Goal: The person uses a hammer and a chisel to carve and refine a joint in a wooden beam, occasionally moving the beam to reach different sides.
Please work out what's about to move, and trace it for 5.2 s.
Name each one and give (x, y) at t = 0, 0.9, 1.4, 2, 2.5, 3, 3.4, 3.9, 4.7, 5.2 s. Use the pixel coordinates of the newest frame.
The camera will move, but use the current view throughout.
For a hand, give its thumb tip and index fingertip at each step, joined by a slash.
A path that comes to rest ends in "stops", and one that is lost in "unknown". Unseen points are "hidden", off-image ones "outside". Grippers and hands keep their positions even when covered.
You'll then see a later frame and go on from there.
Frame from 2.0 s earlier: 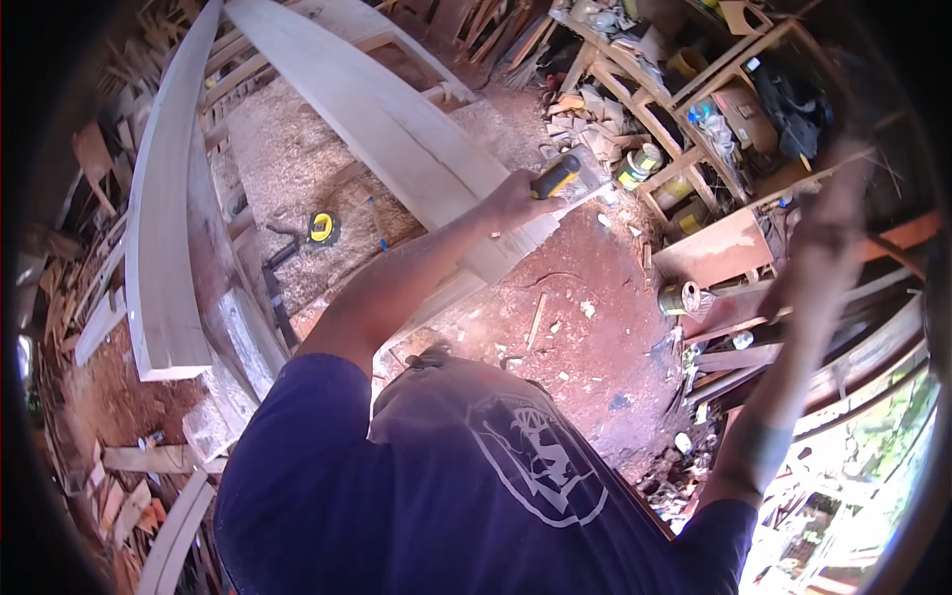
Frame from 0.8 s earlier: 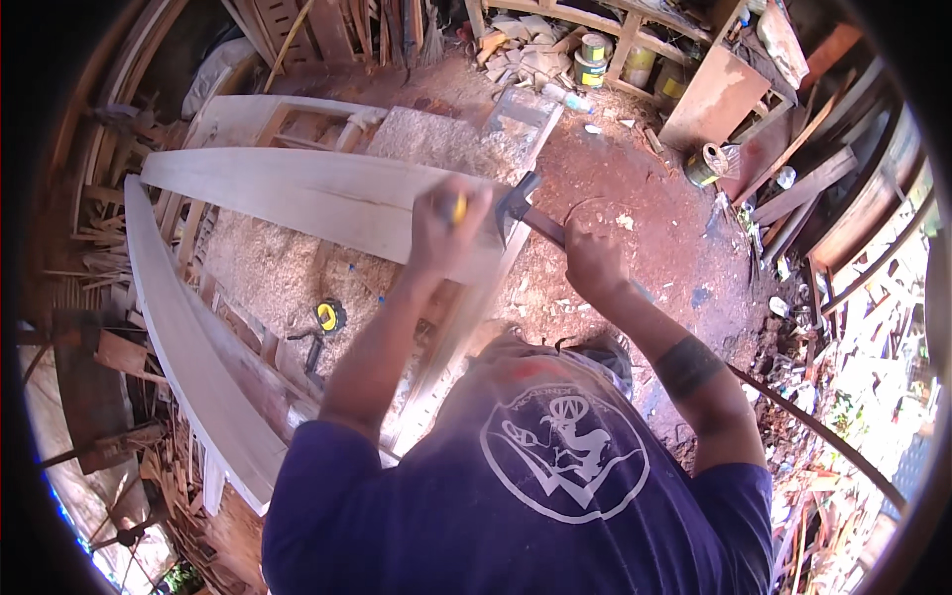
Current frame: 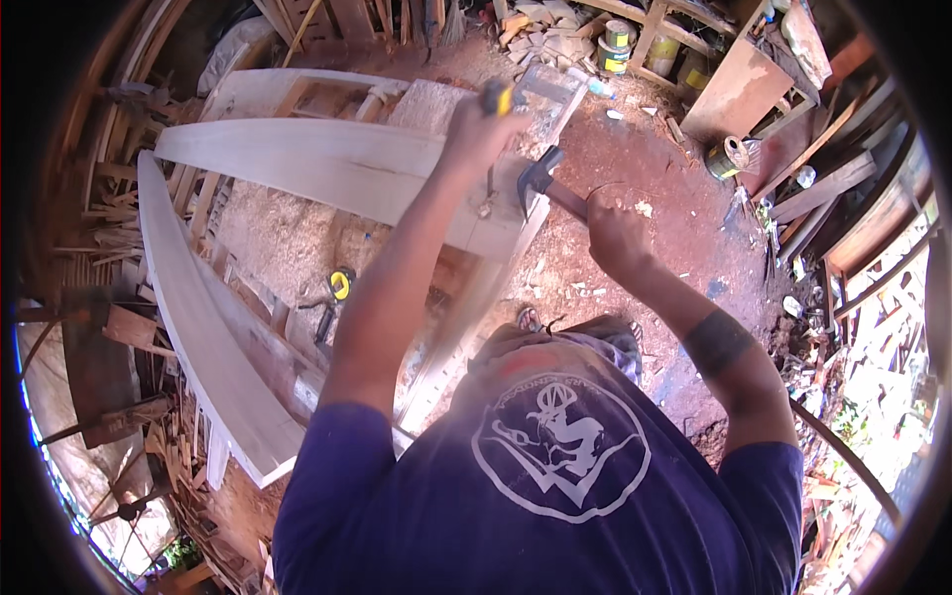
yellow and black handled chisel: (495, 126) (446, 26) (436, 160) (518, 142) (456, 143) (461, 143) (478, 149) (483, 152) (475, 157) (475, 160)
claw hammer with wooden handle: (573, 204) (574, 214) (652, 291) (673, 316) (676, 291) (669, 261) (705, 98) (716, 39) (566, 5) (595, 97)
left hand: (523, 133)/(509, 142) outside (461, 145)/(453, 166) (554, 144)/(526, 165) (494, 138)/(471, 162) (497, 138)/(473, 164) (514, 147)/(496, 170) (517, 153)/(497, 173) (512, 155)/(484, 175) (511, 163)/(481, 176)
right hand: (601, 223)/(599, 214) (600, 234)/(599, 223) (647, 317)/(656, 314) (656, 325)/(662, 330) (659, 306)/(665, 310) (652, 279)/(664, 286) (683, 116)/(707, 125) outside (634, 55)/(629, 30) (655, 49)/(658, 31)

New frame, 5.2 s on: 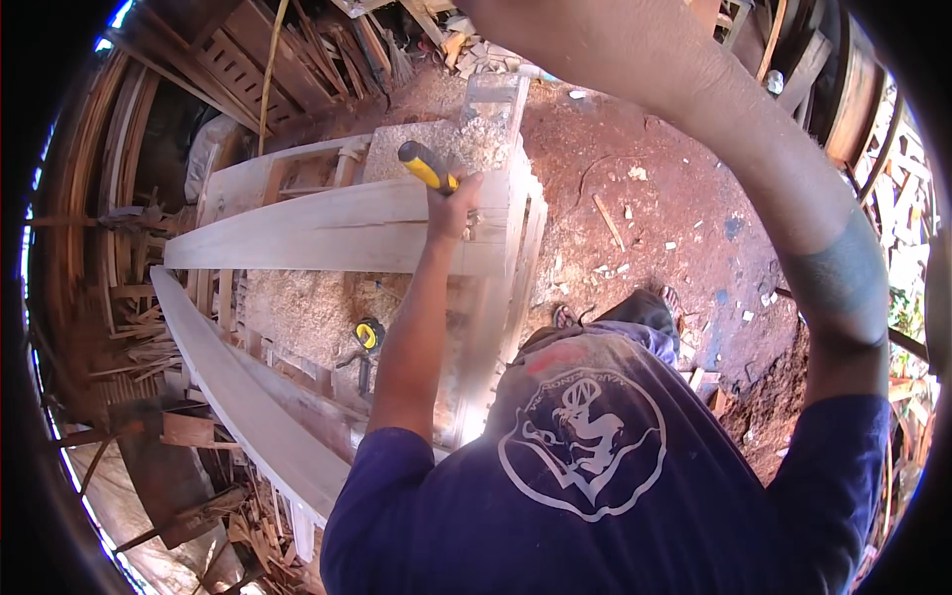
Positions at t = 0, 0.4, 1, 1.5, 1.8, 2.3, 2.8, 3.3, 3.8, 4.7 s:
yellow and black handled chisel: (445, 183) (445, 187) (411, 194) (396, 187) (345, 233) (386, 317) (420, 216) (398, 208) (413, 221) (423, 219)
claw hammer with wooden handle: (507, 85) (542, 120) (554, 214) (566, 213) (546, 186) (622, 144) (611, 186) (612, 175) (613, 177) (590, 134)
left hand: (479, 174)/(455, 195) (465, 175)/(456, 185) (358, 162)/(359, 180) (339, 185)/(358, 190) (285, 194)/(296, 211) (359, 269)/(355, 278) (417, 172)/(414, 191) (406, 176)/(411, 193) (435, 208)/(413, 206) (446, 209)/(414, 199)
right hand: (517, 17)/(513, 0) (570, 159)/(570, 139) (558, 244)/(562, 243) (560, 233)/(565, 236) (541, 220)/(560, 218) (617, 181)/(639, 190) (598, 217)/(618, 231) (598, 205)/(622, 220) (601, 206)/(621, 220) (576, 169)/(602, 179)

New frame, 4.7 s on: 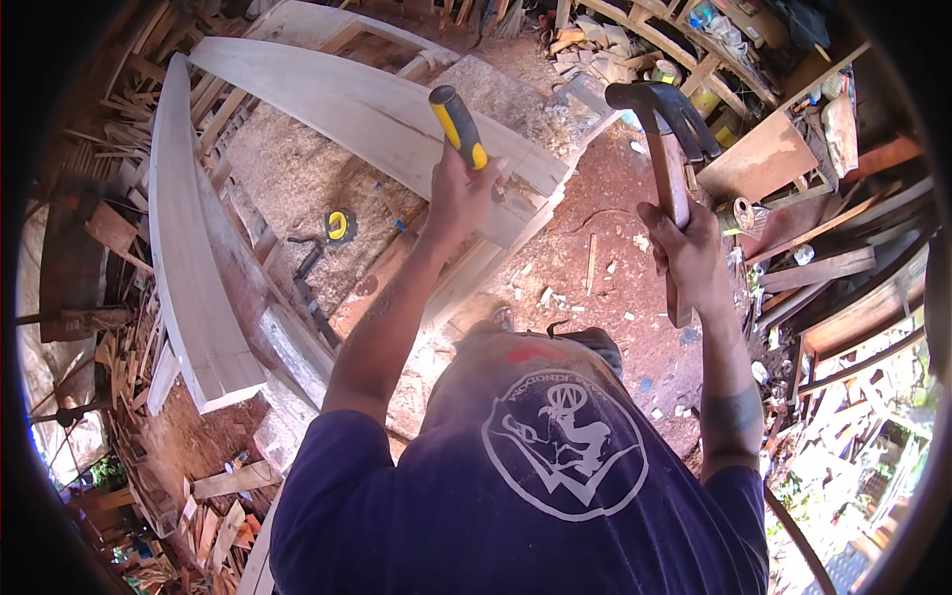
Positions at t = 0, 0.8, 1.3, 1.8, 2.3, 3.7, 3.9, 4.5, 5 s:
yellow and black handled chisel: (473, 155) (478, 155) (481, 155) (494, 162) (487, 160) (480, 166) (485, 159) (519, 125) (506, 151)
claw hammer with wooden handle: (671, 190) (663, 186) (659, 181) (673, 115) (599, 75) (602, 133) (687, 178) (699, 356) (682, 348)
left hand: (500, 161)/(477, 132) (501, 163)/(487, 143) (502, 165)/(489, 145) (515, 176)/(502, 158) (512, 170)/(497, 155) (502, 179)/(491, 165) (505, 149)/(490, 144) (537, 81)/(525, 83) (495, 119)/(485, 118)
right hand: (642, 207)/(652, 229) (635, 204)/(647, 227) (633, 199)/(644, 223) (663, 137)/(675, 138) (614, 122)/(621, 98) (631, 160)/(636, 144) (680, 206)/(687, 197) (677, 364)/(677, 376) (664, 356)/(667, 369)

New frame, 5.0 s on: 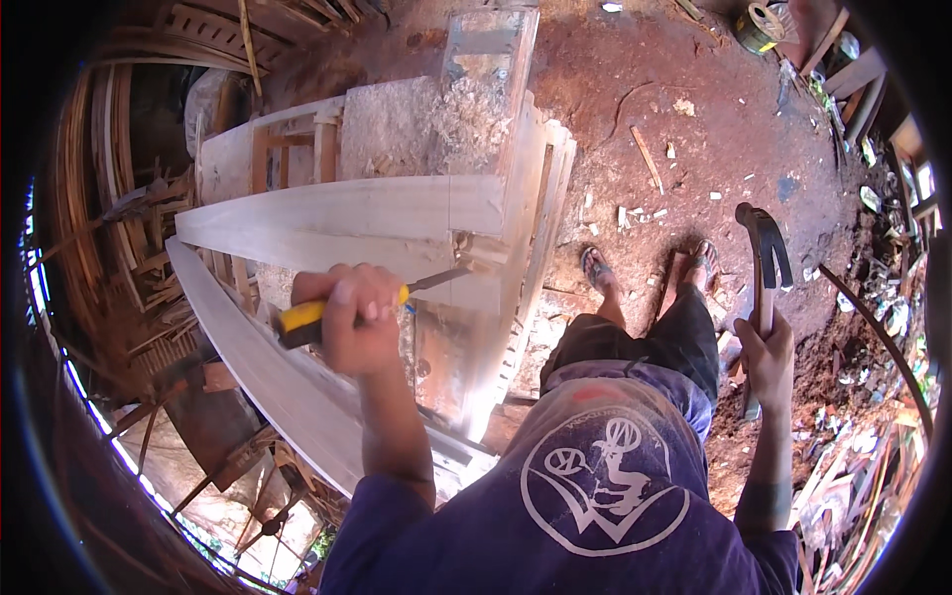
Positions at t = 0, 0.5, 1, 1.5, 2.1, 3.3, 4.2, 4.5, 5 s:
yellow and black handled chisel: (384, 297) (385, 296) (330, 332) (396, 267) (336, 259) (372, 210) (397, 175) (415, 213) (376, 221)
claw hammer with wooden handle: (763, 302) (747, 304) (749, 319) (646, 295) (700, 321) (695, 273) (303, 331) (220, 181) (314, 148)
left hand: (343, 283)/(335, 294) (336, 281)/(337, 287) (276, 308)/(286, 319) (456, 279)/(474, 244) (329, 213)/(311, 209) (395, 177)/(402, 215) (440, 168)/(444, 196) (437, 188)/(442, 219) (397, 188)/(404, 225)
right hand: (742, 321)/(750, 335) (726, 321)/(730, 332) (723, 337)/(728, 344) (642, 323)/(660, 318) (681, 339)/(691, 336) (670, 297)/(695, 302) (258, 325)/(249, 272) (367, 249)/(324, 167) (426, 256)/(394, 136)

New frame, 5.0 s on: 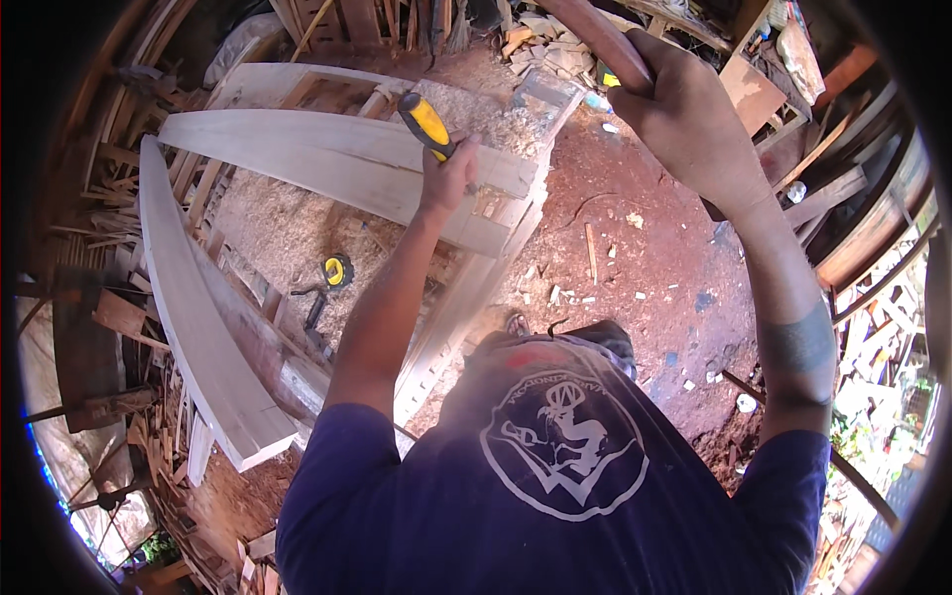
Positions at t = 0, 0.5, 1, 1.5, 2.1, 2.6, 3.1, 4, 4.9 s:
yellow and black handled chisel: (442, 149) (448, 152) (455, 167) (429, 156) (434, 156) (443, 168) (446, 159) (422, 171) (436, 169)
claw hammer with wooden handle: (610, 45) (510, 113) (538, 138) (590, 53) (561, 34) (527, 15) (564, 13) (593, 46) hidden
left hand: (474, 134)/(460, 162) (482, 140)/(467, 165) (490, 154)/(475, 177) (462, 139)/(447, 166) (468, 141)/(452, 167) (477, 156)/(459, 183) (479, 150)/(463, 177) (455, 153)/(439, 179) (470, 154)/(449, 180)
right hand: (618, 91)/(621, 62) (555, 88)/(549, 63) (584, 120)/(575, 105) (608, 91)/(599, 52) (584, 24)/(584, 9) (542, 50)/(535, 23) (538, 41)/(545, 30) (605, 75)/(597, 64) (558, 17)/outside

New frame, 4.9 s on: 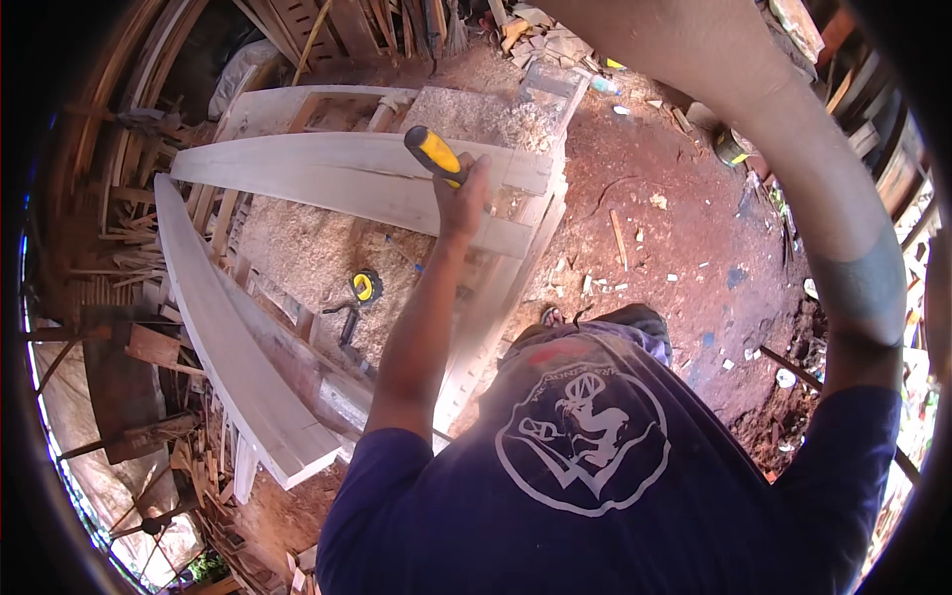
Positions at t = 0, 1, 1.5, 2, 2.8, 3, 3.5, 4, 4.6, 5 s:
yellow and black handled chisel: (451, 176) (454, 171) (433, 170) (455, 207) (584, 290) (603, 266) (624, 265) (605, 247) (612, 229) (612, 224)
claw hammer with wooden handle: hidden (606, 15) (611, 31) (670, 195) (482, 102) (509, 105) stops
left hand: (482, 157)/(465, 186) (490, 157)/(470, 182) (466, 144)/(454, 174) (479, 213)/(486, 200) (599, 277)/(578, 280) (624, 257)/(608, 252) (639, 278)/(624, 262) (626, 261)/(597, 231) (601, 219)/(605, 221) (600, 215)/(609, 218)
right hand: (542, 11)/outside (601, 52)/(593, 22) (645, 96)/(639, 75) (661, 221)/(675, 224) (495, 125)/(481, 111) (624, 225)/(587, 216) (663, 278)/(653, 259) (650, 263)/(627, 231) (654, 246)/(632, 223) (659, 243)/(635, 221)

